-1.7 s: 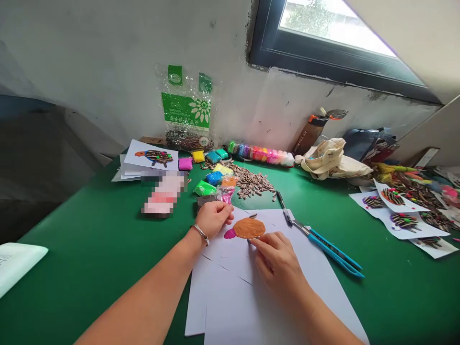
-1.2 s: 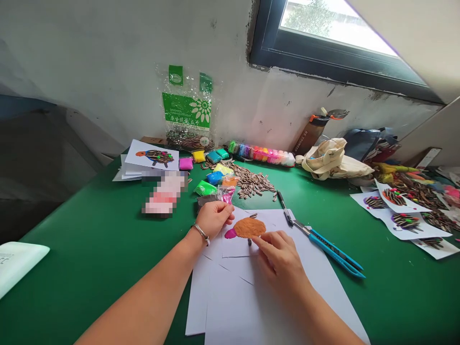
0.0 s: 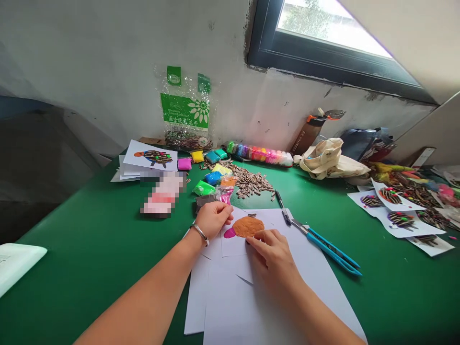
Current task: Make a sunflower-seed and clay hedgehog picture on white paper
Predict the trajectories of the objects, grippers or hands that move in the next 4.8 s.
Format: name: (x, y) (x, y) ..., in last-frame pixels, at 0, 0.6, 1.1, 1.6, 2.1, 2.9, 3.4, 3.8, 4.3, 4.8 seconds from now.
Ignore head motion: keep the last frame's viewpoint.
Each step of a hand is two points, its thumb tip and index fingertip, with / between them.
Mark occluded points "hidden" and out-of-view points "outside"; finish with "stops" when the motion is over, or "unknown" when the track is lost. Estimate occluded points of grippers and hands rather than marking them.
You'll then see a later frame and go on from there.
left hand: (235, 207)/(234, 213) (235, 208)/(234, 213) (235, 208)/(234, 214) (235, 208)/(234, 213) (233, 208)/(234, 213) (235, 208)/(234, 214) (239, 215)/(242, 220) (244, 257)/(250, 248) (244, 266)/(250, 251) (242, 265)/(249, 251)
right hand: (261, 249)/(247, 242) (264, 246)/(249, 235) (266, 247)/(249, 239) (260, 254)/(246, 247) (259, 258)/(246, 251) (260, 255)/(248, 244) (270, 250)/(259, 240) stops

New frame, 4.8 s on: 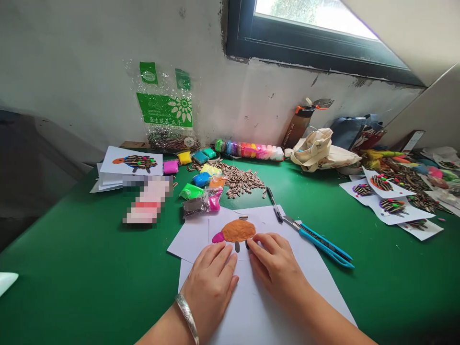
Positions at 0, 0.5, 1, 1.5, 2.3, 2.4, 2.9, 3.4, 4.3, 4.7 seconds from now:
right hand: (258, 253)/(247, 242) (247, 260)/(240, 244) (247, 260)/(239, 247) (245, 263)/(239, 248) (241, 266)/(234, 251) (242, 266)/(235, 250) (240, 262)/(235, 247) (241, 261)/(236, 242) (244, 262)/(238, 251) (252, 257)/(242, 249)

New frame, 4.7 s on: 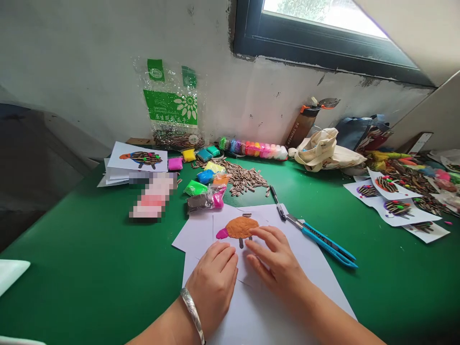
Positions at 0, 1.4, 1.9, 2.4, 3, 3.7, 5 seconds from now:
left hand: (234, 266)/(244, 257) (235, 266)/(244, 257) (234, 267)/(246, 256) (234, 266)/(244, 258) (230, 260)/(238, 248) (238, 256)/(243, 243) (236, 255)/(242, 242)
right hand: (255, 253)/(246, 244) (259, 258)/(250, 250) (248, 258)/(242, 243) (247, 256)/(240, 240) (264, 229)/(255, 217) (261, 231)/(246, 225) (245, 236)/(234, 230)

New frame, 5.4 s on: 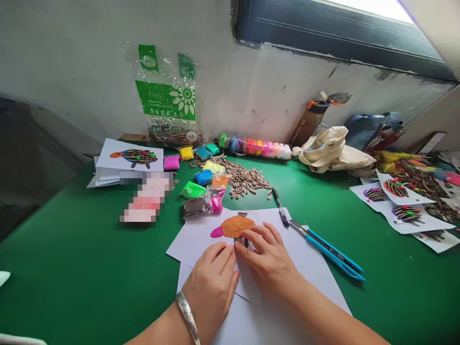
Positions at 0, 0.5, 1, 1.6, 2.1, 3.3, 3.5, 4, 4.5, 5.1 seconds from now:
striped sunflower seed: (242, 214) (242, 214) (242, 214) (242, 212) (256, 208) (251, 239) (249, 240) (248, 241) (250, 244) (249, 247)
right hand: (249, 252)/(236, 246) (251, 251)/(236, 244) (250, 249)/(236, 243) (247, 213)/(241, 216) (256, 206)/(250, 208) (257, 241)/(256, 248) (256, 240)/(257, 252) (256, 242)/(258, 254) (258, 246)/(260, 259) (257, 249)/(258, 261)

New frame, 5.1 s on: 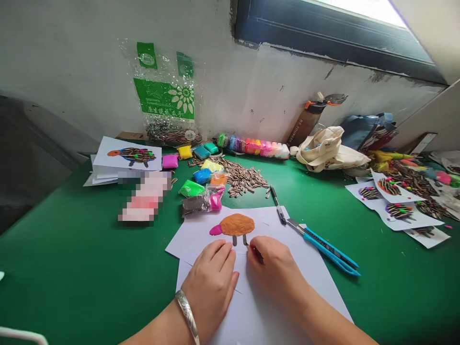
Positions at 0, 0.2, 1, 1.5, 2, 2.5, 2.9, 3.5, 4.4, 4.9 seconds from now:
striped sunflower seed: (247, 244) (249, 243) (248, 238) (239, 238) (236, 240) (236, 240) (238, 241) (237, 243) stops
right hand: (255, 247)/(256, 258) (257, 246)/(257, 256) (256, 239)/(251, 243) (247, 239)/(244, 248) (243, 241)/(242, 251) (244, 241)/(243, 252) (245, 243)/(243, 253) stops

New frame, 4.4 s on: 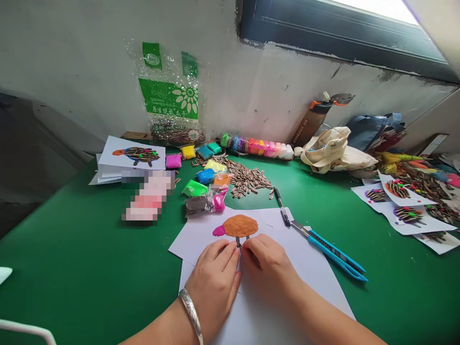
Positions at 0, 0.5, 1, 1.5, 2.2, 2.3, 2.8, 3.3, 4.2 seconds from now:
striped sunflower seed: (241, 245) (241, 246) (254, 233) stops
left hand: (236, 269)/(245, 252) (236, 269)/(243, 251) (237, 270)/(244, 251) (242, 267)/(242, 245) (243, 260)/(243, 241) (243, 260)/(244, 237) (243, 257)/(242, 234) (245, 258)/(242, 234) (233, 251)/(232, 235)
right hand: (249, 246)/(247, 257) (250, 248)/(247, 258) (260, 237)/(256, 239) (263, 230)/(260, 233) (263, 232)/(260, 235) stops

